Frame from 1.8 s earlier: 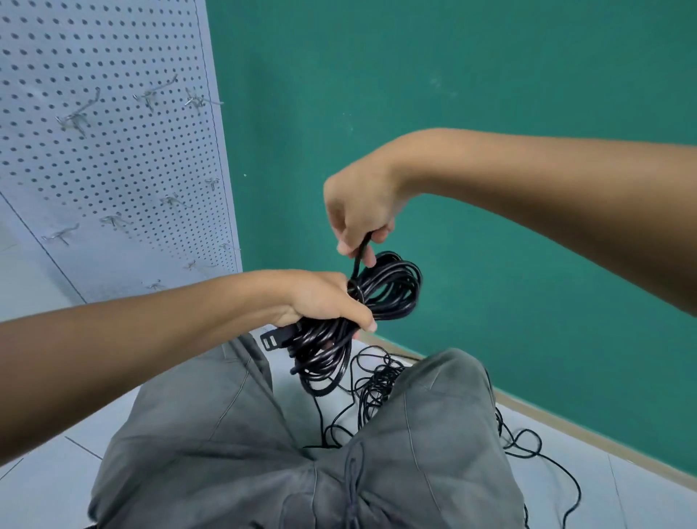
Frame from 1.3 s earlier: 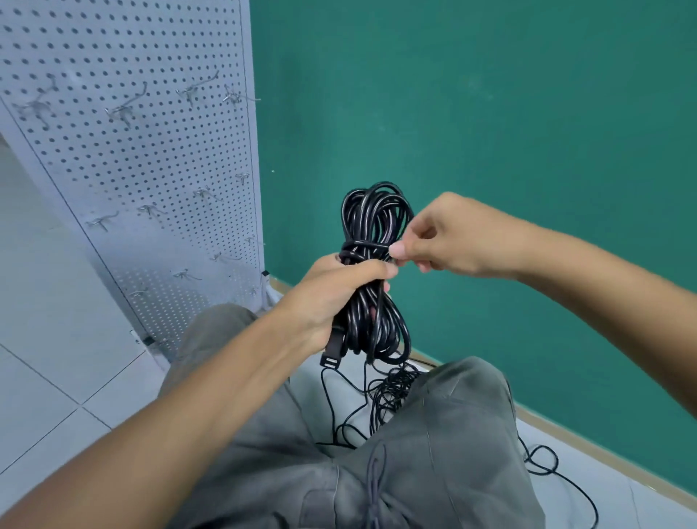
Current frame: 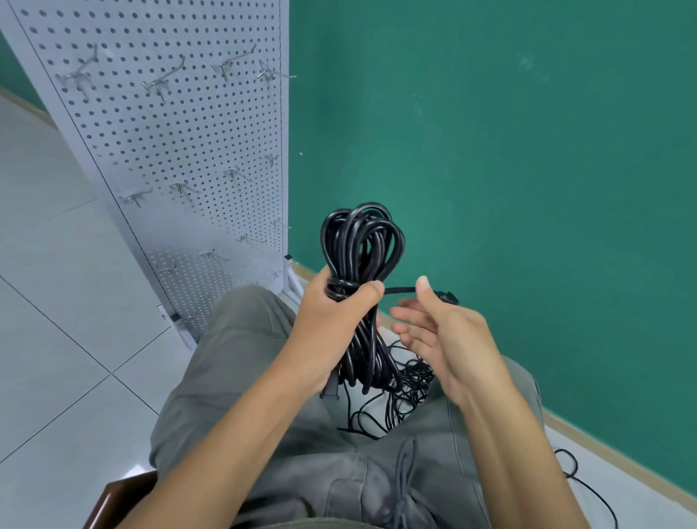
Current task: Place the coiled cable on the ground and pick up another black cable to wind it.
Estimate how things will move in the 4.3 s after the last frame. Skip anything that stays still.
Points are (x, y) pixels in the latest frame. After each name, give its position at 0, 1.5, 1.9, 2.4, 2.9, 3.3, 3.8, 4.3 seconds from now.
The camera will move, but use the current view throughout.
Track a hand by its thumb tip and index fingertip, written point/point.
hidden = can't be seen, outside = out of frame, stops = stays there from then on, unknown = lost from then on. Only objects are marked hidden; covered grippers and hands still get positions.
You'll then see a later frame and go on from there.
thick black coiled power cable: (359, 292) (340, 307) (333, 316) (328, 321) (355, 329) (364, 332) (385, 334) (375, 318)
left hand: (382, 282)/(375, 284) (339, 255)/(389, 291) unknown
right hand: (417, 281)/(399, 307) (399, 284)/(398, 255) (390, 291)/(389, 258) (385, 295)/(369, 265) (402, 294)/(377, 280) (402, 301)/(391, 287) (421, 309)/(407, 300) (436, 283)/(390, 278)

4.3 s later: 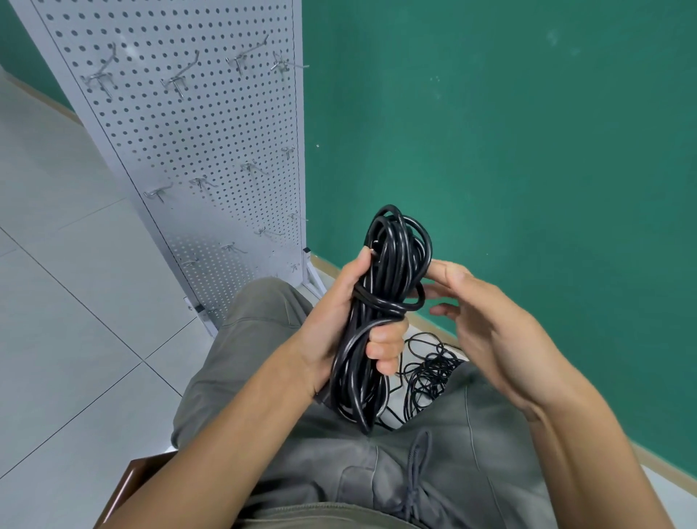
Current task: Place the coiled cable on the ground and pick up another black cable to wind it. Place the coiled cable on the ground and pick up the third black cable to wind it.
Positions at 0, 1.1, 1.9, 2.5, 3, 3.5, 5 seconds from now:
thick black coiled power cable: (383, 308) (413, 311) (409, 313) (403, 309) (401, 312) (428, 317) (330, 326)
left hand: (375, 249)/(418, 301) (409, 255)/(444, 284) (406, 257)/(418, 292) (403, 250)/(425, 280) (404, 250)/(422, 283) (437, 251)/(437, 297) (329, 321)/(328, 325)
right hand: (446, 272)/(400, 267) (443, 251)/(431, 253) (438, 256)/(421, 245) (408, 285)/(425, 254) (419, 283)/(429, 262) (465, 238)/(463, 237) (385, 335)/(380, 333)

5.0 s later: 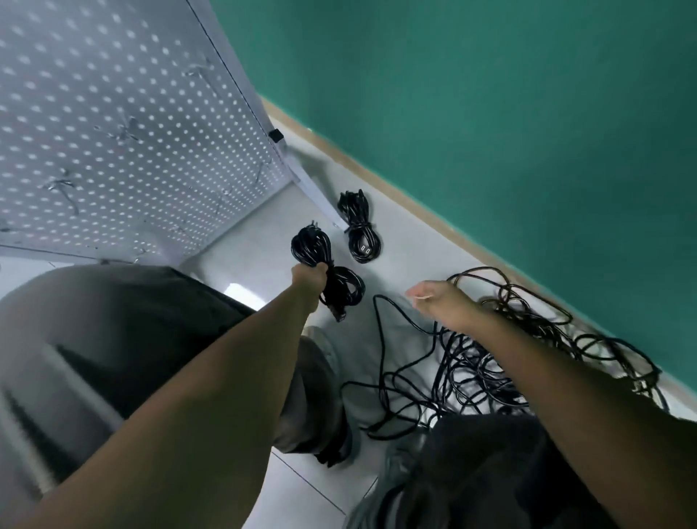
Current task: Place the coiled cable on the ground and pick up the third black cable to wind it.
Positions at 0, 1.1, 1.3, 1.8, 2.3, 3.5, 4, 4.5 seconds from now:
thick black coiled power cable: (328, 273) (310, 266) (310, 266) (310, 266) (310, 266) (310, 266) (310, 266) hidden
long loose black power cable: (463, 365) (475, 343) (499, 326) hidden hidden hidden hidden hidden
left hand: (323, 270)/(323, 275) (401, 267)/(387, 241) (464, 279)/(464, 272) outside unknown
right hand: (414, 305)/(406, 301) (455, 248)/(449, 256) (542, 205)/(520, 224) unknown

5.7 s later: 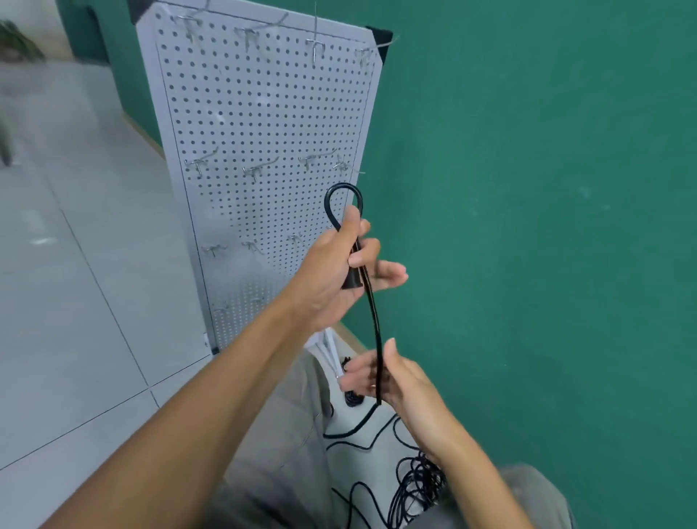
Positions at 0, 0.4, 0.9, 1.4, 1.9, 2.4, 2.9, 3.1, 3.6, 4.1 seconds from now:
long loose black power cable: (372, 305) (341, 313) (347, 333) (352, 352) (323, 347) (322, 364) (340, 386) (346, 386) (265, 324) (232, 316)
left hand: (352, 208)/(365, 236) (330, 207)/(344, 228) (335, 247)/(326, 286) (367, 346)/(370, 374) (315, 306)/(338, 343) (337, 341)/(370, 363) (364, 377)/(369, 402) (364, 366)/(372, 394) (268, 282)/(280, 305) (225, 269)/(234, 293)
right hand: (390, 335)/(348, 367) (384, 332)/(370, 367) (391, 320)/(373, 318) (374, 326)/(406, 322) (355, 338)/(350, 347) (339, 335)/(347, 373) (375, 302)/(344, 325) (396, 292)/(355, 315) (326, 338)/(274, 360) (295, 391)/(294, 387)

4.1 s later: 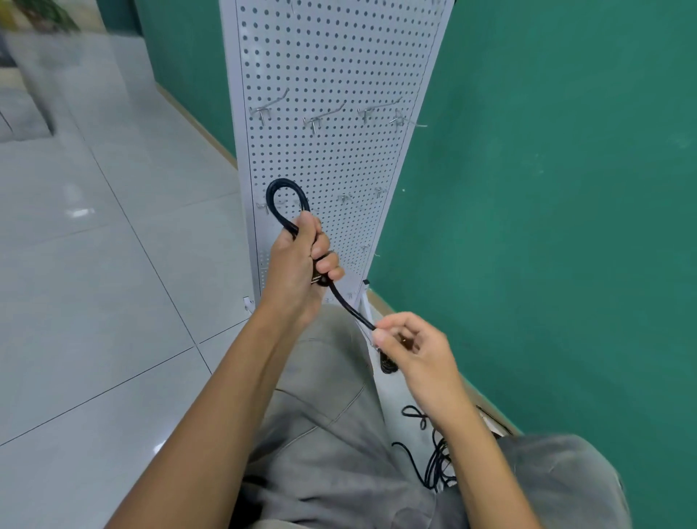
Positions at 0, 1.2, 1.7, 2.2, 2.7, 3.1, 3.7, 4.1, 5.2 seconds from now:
long loose black power cable: (314, 256) (401, 287) (429, 312) (426, 333) (358, 277) (328, 269) (413, 314) (427, 334) (419, 330)
left hand: (308, 210)/(318, 232) (409, 262)/(424, 290) (443, 310)/(454, 315) (453, 330)/(452, 354) (366, 241)/(376, 269) (316, 230)/(338, 257) (403, 292)/(421, 341) (424, 295)/(441, 351) (448, 329)/(455, 332)
right hand: (373, 334)/(373, 329) (448, 309)/(440, 317) (463, 291)/(453, 287) (451, 300)/(450, 301) (414, 330)/(375, 365) (395, 359)/(392, 359) (422, 324)/(436, 324) (435, 320)/(465, 319) (453, 305)/(446, 306)

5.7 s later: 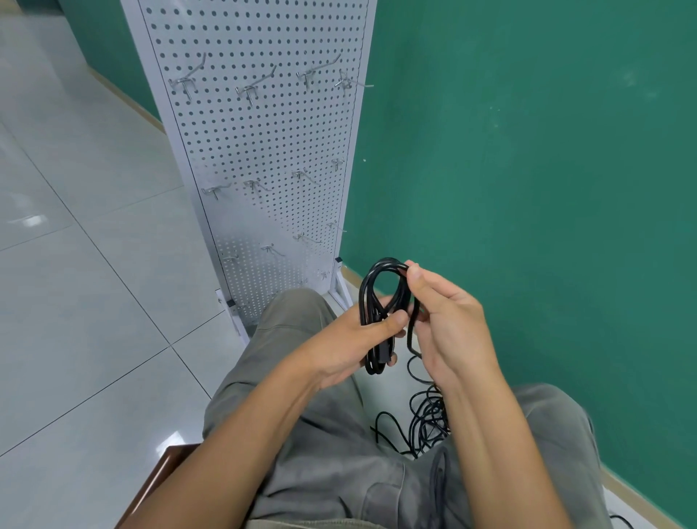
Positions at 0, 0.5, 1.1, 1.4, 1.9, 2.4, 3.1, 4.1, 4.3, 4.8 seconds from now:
long loose black power cable: (381, 313) (374, 307) (298, 271) (286, 271) (334, 284) (307, 257) (407, 219) outside (412, 34) (352, 163)
left hand: (409, 314)/(422, 315) (399, 299)/(405, 317) (300, 242)/(313, 261) (292, 243)/(302, 263) (351, 263)/(354, 302) (304, 227)/(318, 248) (432, 191)/(429, 215) outside outside/(444, 13) (359, 127)/(366, 153)
right hand: (408, 270)/(403, 265) (399, 262)/(396, 260) (365, 337)/(361, 342) (372, 333)/(369, 347) (374, 308)/(370, 310) (385, 336)/(387, 336) (559, 236)/(544, 235) outside outside (454, 250)/(454, 258)

